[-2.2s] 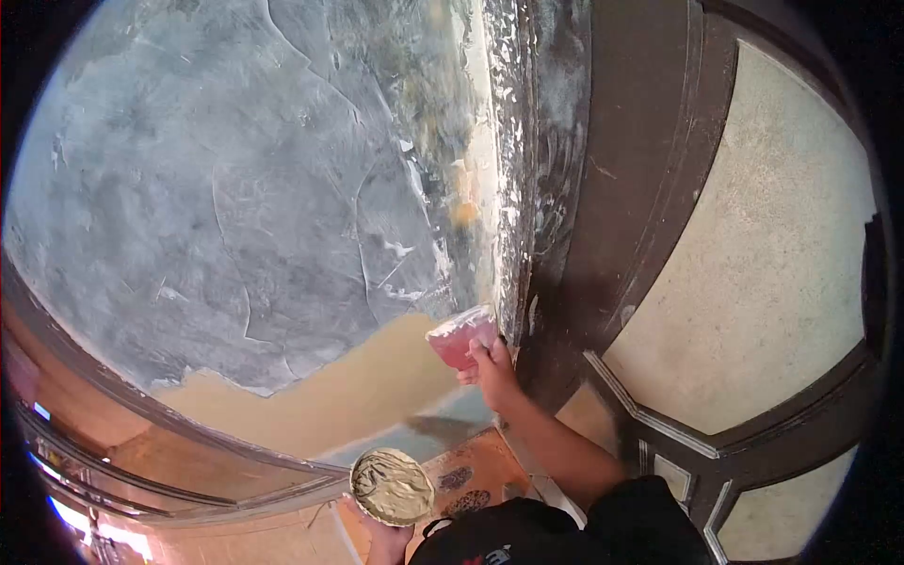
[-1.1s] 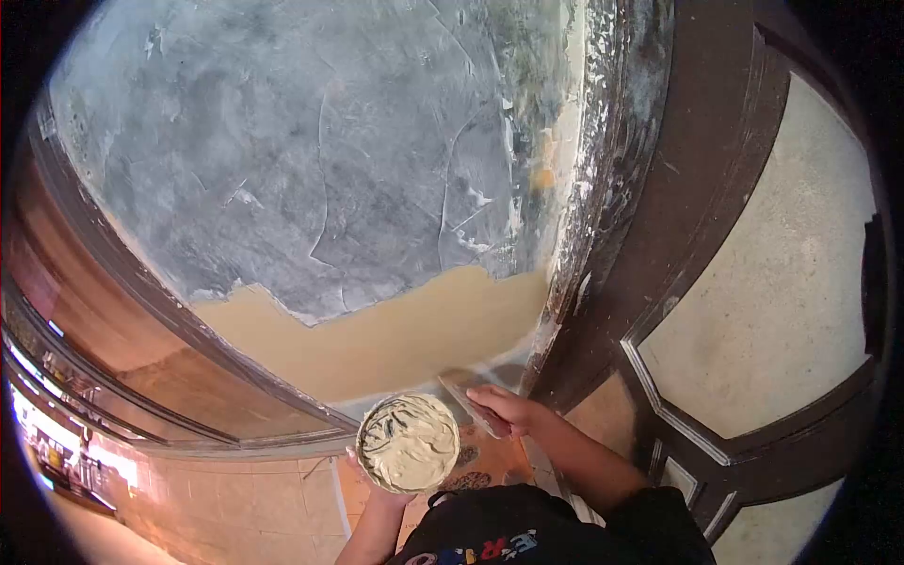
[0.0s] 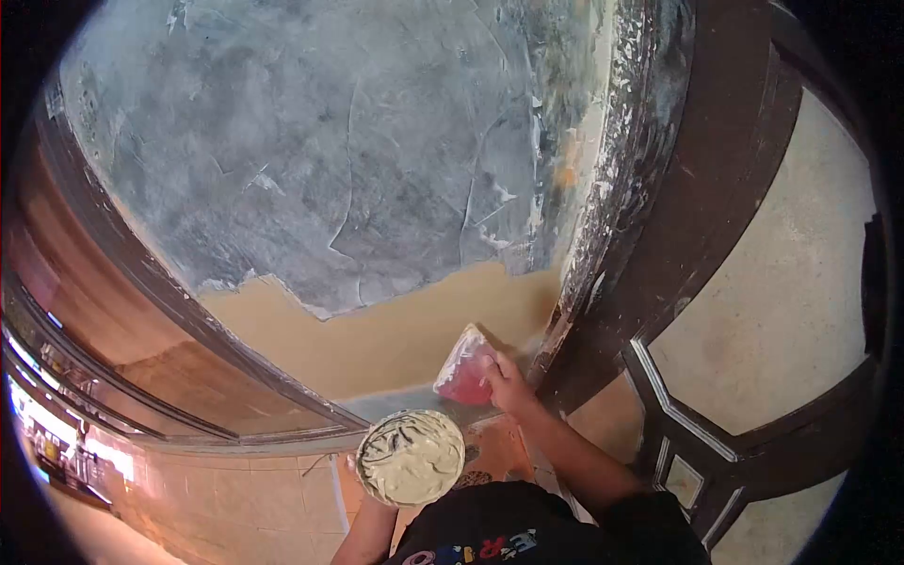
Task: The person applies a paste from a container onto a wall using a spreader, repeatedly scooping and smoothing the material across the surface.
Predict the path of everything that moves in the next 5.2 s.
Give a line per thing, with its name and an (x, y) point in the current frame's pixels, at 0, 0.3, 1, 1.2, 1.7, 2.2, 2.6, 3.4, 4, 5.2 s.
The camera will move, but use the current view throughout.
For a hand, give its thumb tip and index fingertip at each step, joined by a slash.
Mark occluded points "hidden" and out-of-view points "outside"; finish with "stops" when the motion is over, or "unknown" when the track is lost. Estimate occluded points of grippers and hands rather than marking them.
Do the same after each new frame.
round container of beige paste: (410, 458) (393, 433) (409, 417) (407, 416) (399, 417) (396, 419) (394, 420) (396, 422) (395, 427) (408, 435)
red plastic spreader: (468, 367) (473, 358) (444, 348) (434, 341) (484, 343) (492, 338) (480, 304) (487, 333) (492, 330) (518, 337)
left hand: (341, 448)/(395, 410) (334, 445)/(383, 401) (398, 463)/(383, 386) (412, 464)/(373, 384) (351, 422)/(392, 398) unknown
right hand: (484, 359)/(478, 360) (497, 364)/(496, 355) (443, 393)/(437, 380) (436, 394)/(428, 384) (500, 346)/(504, 341) (516, 341)/(512, 335) (504, 307)/(497, 301) (501, 336)/(500, 332) (506, 331)/(502, 329) (528, 334)/(526, 333)

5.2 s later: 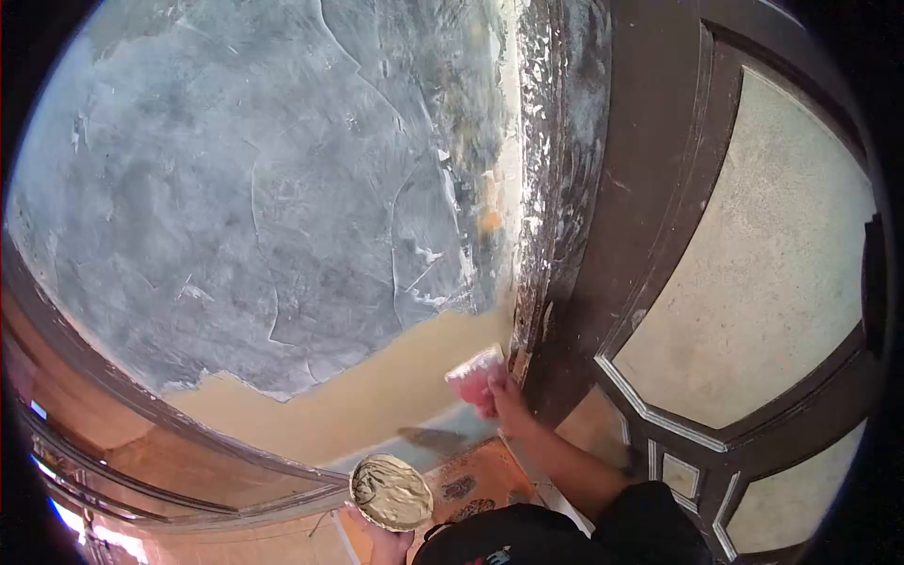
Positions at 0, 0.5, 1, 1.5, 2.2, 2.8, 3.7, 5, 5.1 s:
round container of beige paste: (391, 493) (398, 495) (398, 499) (396, 500) (389, 504) (397, 503) (416, 473) (399, 506) (398, 508)
red plastic spreader: (479, 377) (487, 373) (490, 360) (471, 348) (472, 367) (477, 329) (462, 411) (477, 350) (481, 368)
left hand: (342, 501)/(375, 472) (348, 506)/(383, 475) (350, 508)/(384, 479) (348, 511)/(380, 482) (340, 514)/(374, 483) (347, 511)/(379, 482) (367, 503)/(401, 447) unknown
right hand: (488, 373)/(487, 371) (499, 367)/(495, 366) (504, 363)/(502, 357) (484, 357)/(484, 349) (480, 372)/(481, 361) (491, 339)/(490, 329) (480, 425)/(475, 412) (494, 346)/(489, 346) (497, 358)/(492, 359)

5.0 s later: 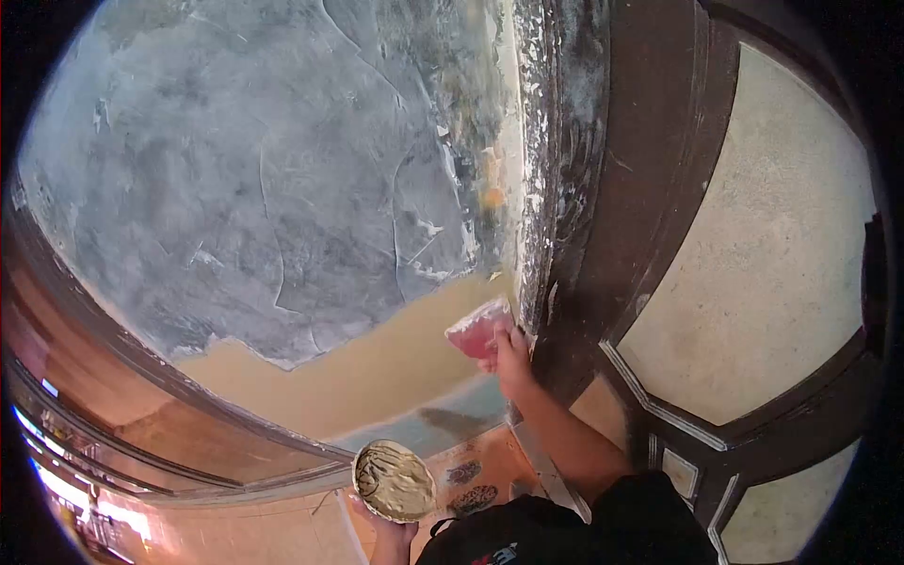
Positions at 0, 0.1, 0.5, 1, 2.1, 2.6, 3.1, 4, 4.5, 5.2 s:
round container of beige paste: (392, 481) (391, 483) (390, 476) (388, 465) (397, 450) (397, 449) (396, 452) (388, 464) (383, 471) (403, 482)
red plastic spreader: (482, 329) (485, 348) (481, 349) (477, 346) (480, 306) (470, 310) (485, 301) (445, 337) (468, 319) (489, 386)
right hand: (498, 326)/(494, 326) (500, 338)/(496, 339) (496, 344)/(492, 344) (491, 349)/(490, 347) (497, 319)/(498, 313) (486, 326)/(486, 317) (499, 319)/(500, 312) (459, 348)/(461, 336) (481, 333)/(482, 325) (500, 388)/(501, 381)

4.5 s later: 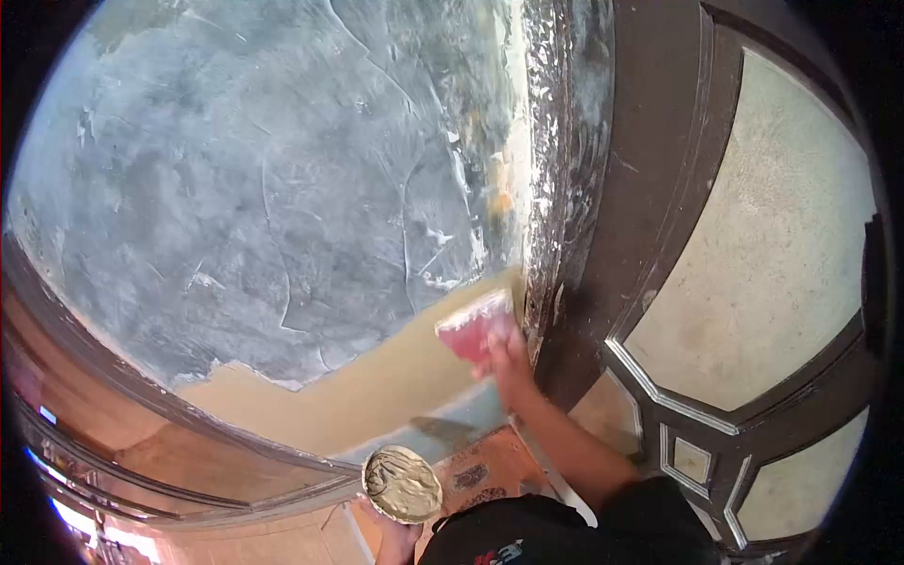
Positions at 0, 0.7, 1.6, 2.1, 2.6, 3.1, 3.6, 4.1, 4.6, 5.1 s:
round container of beige paste: (401, 484) (421, 493) (425, 493) (410, 500) (407, 497) (409, 493) (426, 485) (414, 481) (356, 499) (336, 499)
red plastic spreader: (476, 326) (496, 390) (470, 359) (486, 359) (456, 347) (471, 319) (490, 350) (447, 422) (391, 439) (325, 460)
left hand: (353, 494)/(388, 464) (375, 509)/(406, 479) (377, 507)/(410, 474) (361, 512)/(392, 479) (358, 510)/(392, 475) (360, 506)/(394, 475) (381, 498)/(412, 468) (360, 504)/(393, 459) (310, 528)/(341, 466) unknown
right hand: (491, 339)/(491, 331) (508, 392)/(508, 384) (487, 354)/(480, 353) (496, 360)/(492, 360) (473, 360)/(469, 355) (491, 332)/(487, 325) (501, 357)/(501, 351) (471, 413)/(464, 405) (413, 434)/(403, 422) (345, 461)/(336, 457)

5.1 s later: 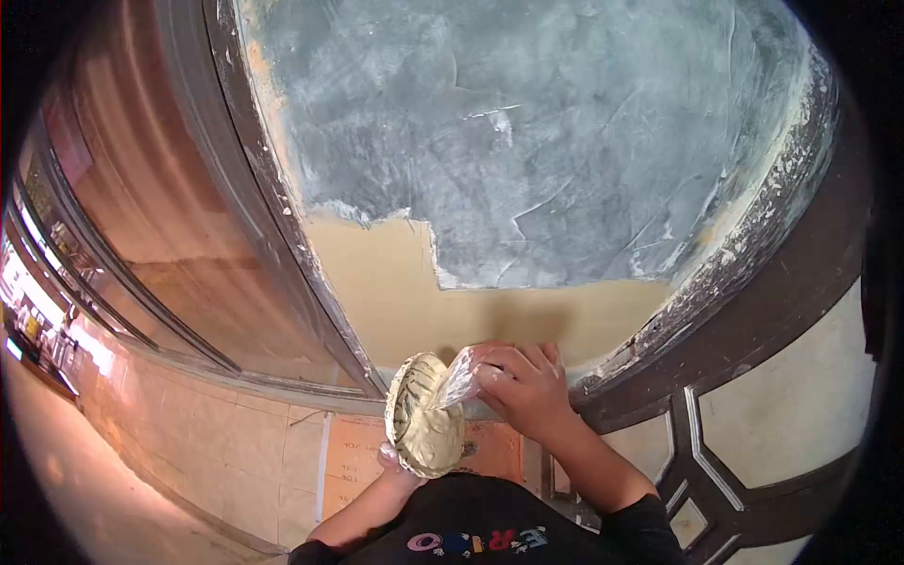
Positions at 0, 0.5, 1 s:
round container of beige paste: (439, 423) (408, 414) (382, 406)
red plastic spreader: (468, 376) (444, 362) (543, 346)
right hand: (488, 386)/(487, 377) (461, 369)/(471, 360) (555, 355)/(561, 354)

